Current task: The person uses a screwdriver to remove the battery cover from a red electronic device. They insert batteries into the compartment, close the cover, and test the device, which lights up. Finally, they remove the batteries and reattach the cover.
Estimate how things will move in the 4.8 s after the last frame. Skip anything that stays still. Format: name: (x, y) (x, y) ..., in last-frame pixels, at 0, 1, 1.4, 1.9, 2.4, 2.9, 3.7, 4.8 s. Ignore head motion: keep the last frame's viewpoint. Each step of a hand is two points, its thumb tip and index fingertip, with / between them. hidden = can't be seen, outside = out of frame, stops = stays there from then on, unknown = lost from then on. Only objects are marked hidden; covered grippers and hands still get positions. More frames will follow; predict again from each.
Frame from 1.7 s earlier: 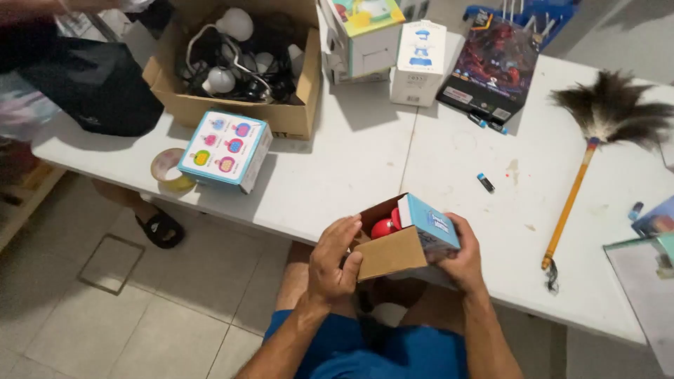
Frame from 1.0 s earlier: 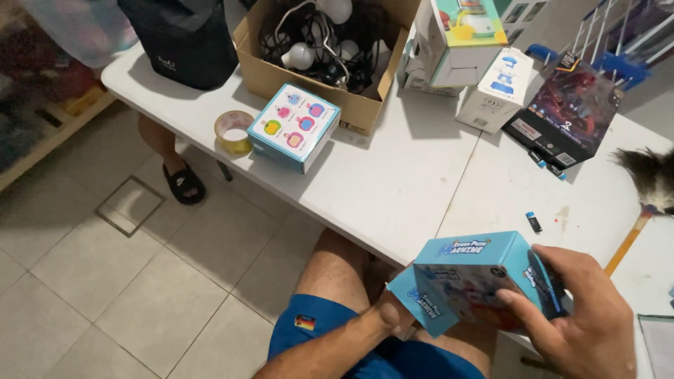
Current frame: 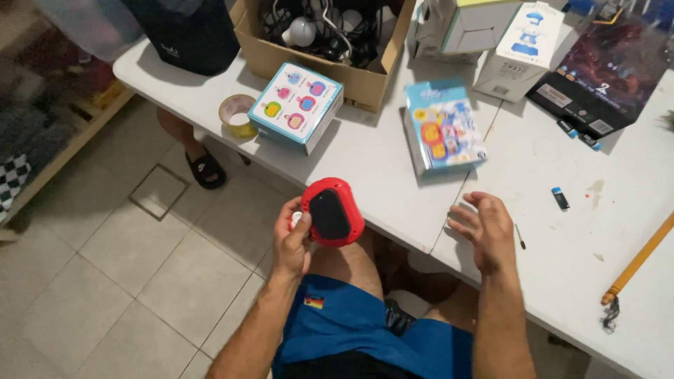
red pop-it game toy: (330, 213) (474, 216) (466, 217) (465, 216) (465, 214) (465, 213) (464, 212) (458, 212)
small screwdriver: (520, 237) (520, 233) (521, 212) (500, 210) (497, 206) (504, 207) (496, 206) (508, 207)
black battery cover: (330, 214) (483, 220) (474, 224) (474, 222) (474, 219) (473, 219) (473, 217) (468, 216)
left hand: (308, 213)/(306, 199) (467, 209)/(465, 187) (462, 208)/(457, 188) (463, 204)/(457, 189) (464, 204)/(458, 188) (462, 201)/(455, 188) (461, 200)/(454, 184) (455, 201)/(453, 187)
right hand: (489, 198)/(476, 196) (521, 244)/(524, 248) (523, 223)/(527, 216) (507, 209)/(511, 221) (499, 206)/(501, 210) (511, 206)/(514, 215) (500, 204)/(509, 211) (529, 209)/(526, 217)

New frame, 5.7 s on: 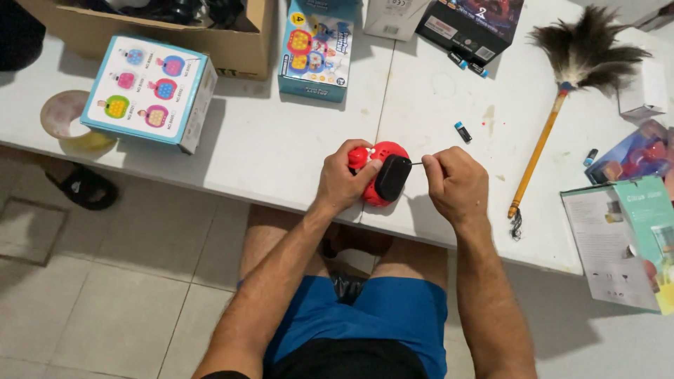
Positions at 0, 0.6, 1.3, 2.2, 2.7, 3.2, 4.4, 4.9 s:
right hand: (428, 152)/(430, 168) (420, 153)/(426, 165) (418, 159)/(421, 161) (420, 158)/(424, 150) (420, 157)/(423, 159) (423, 153)/(429, 174) (423, 164)/(427, 164) (421, 152)/(419, 156)

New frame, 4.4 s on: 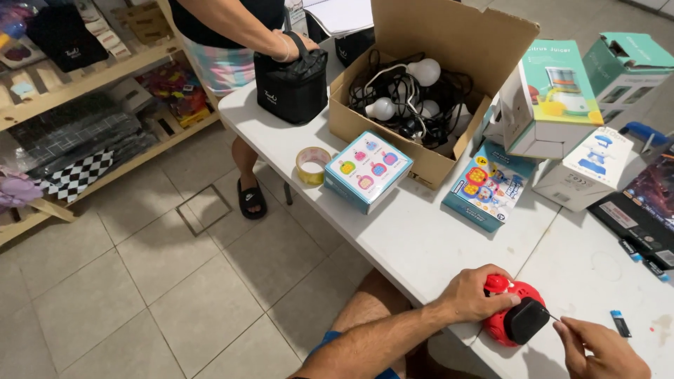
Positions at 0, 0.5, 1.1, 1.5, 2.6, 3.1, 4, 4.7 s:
right hand: (556, 327)/(560, 330) (565, 310)/(559, 312) (570, 308)/(564, 332) (571, 317)/(574, 323) (544, 309)/(550, 302) (551, 314)/(554, 311) (599, 325)/(589, 325) (527, 327)/(546, 309)

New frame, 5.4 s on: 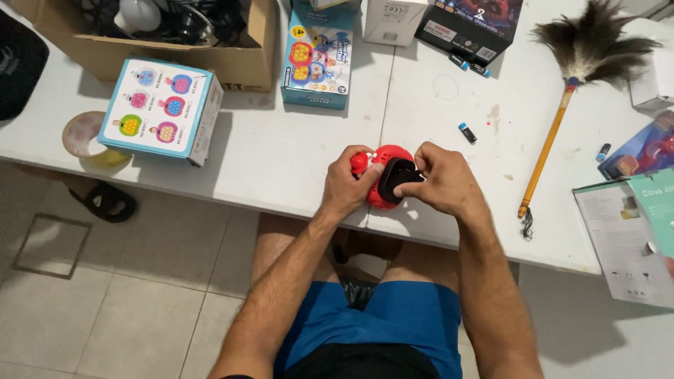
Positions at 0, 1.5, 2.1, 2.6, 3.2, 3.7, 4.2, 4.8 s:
red pop-it game toy: (389, 177) (389, 177) (389, 177) (389, 176) (391, 176) (376, 163) (382, 175) (380, 175)
black battery cover: (404, 179) (447, 163) stops
black and blue battery: (468, 133) (468, 133) (468, 133) (468, 133) (468, 133) (468, 133) (472, 128) (392, 170)
left hand: (380, 167)/(370, 153) (381, 168)/(371, 155) (381, 168)/(372, 154) (381, 168)/(371, 155) (379, 167)/(367, 148) (348, 149)/(346, 133) (362, 157)/(356, 141) (368, 163)/(357, 147)
right hand: (400, 194)/(422, 173) (466, 154)/(450, 151) (456, 155)/(461, 122) (497, 140)/(474, 121) (528, 148)/(503, 134) (518, 146)/(522, 139) (467, 137)/(471, 128) (383, 172)/(394, 162)

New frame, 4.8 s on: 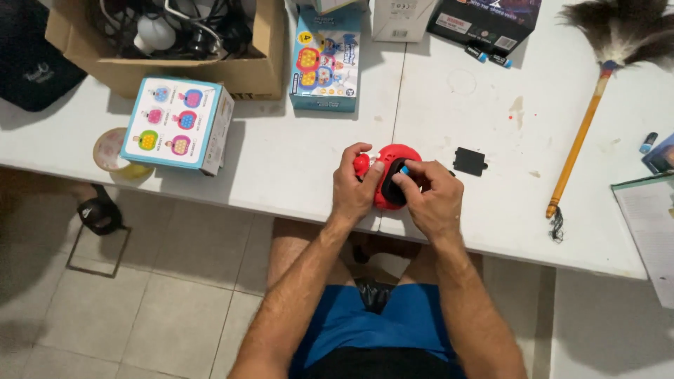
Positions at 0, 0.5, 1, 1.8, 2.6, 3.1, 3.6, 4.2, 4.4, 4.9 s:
black and blue battery: (477, 54) (477, 54) (477, 54) (449, 134) (407, 186) stops
black and blue battery: (500, 60) (500, 60) (500, 60) (500, 60) (500, 60) (500, 60) (496, 63) (420, 173) (412, 177) (413, 185)
right hand: (396, 174)/(407, 163) (392, 178)/(400, 165) (476, 89)/(486, 72) (453, 137)/(449, 126) (399, 203)/(430, 148) (450, 117)/(467, 96) (500, 65)/(504, 67) (418, 172)/(425, 166) (414, 176)/(419, 172) (376, 223)/(416, 174)

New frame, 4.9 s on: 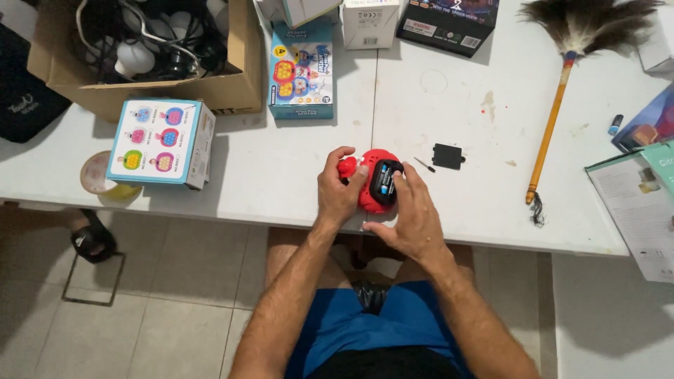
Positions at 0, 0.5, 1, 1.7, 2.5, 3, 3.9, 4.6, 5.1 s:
red pop-it game toy: (377, 181) (393, 171) (383, 181) (392, 177) (389, 185) (387, 186) (392, 191) (385, 189) (390, 186)
left hand: (365, 170)/(353, 152) (361, 167)/(365, 151) (367, 169)/(373, 152) (388, 202)/(373, 149) (369, 175)/(374, 159) (359, 174)/(370, 158) (359, 183)/(371, 170) (346, 180)/(369, 168) (350, 183)/(365, 176)
right hand: (361, 225)/(395, 174) (413, 174)/(405, 154) (407, 172)/(399, 151) (412, 165)/(403, 155) (423, 175)/(410, 161) (425, 164)/(409, 160) (425, 168)/(414, 162) (408, 168)/(401, 155) (428, 163)/(414, 154)

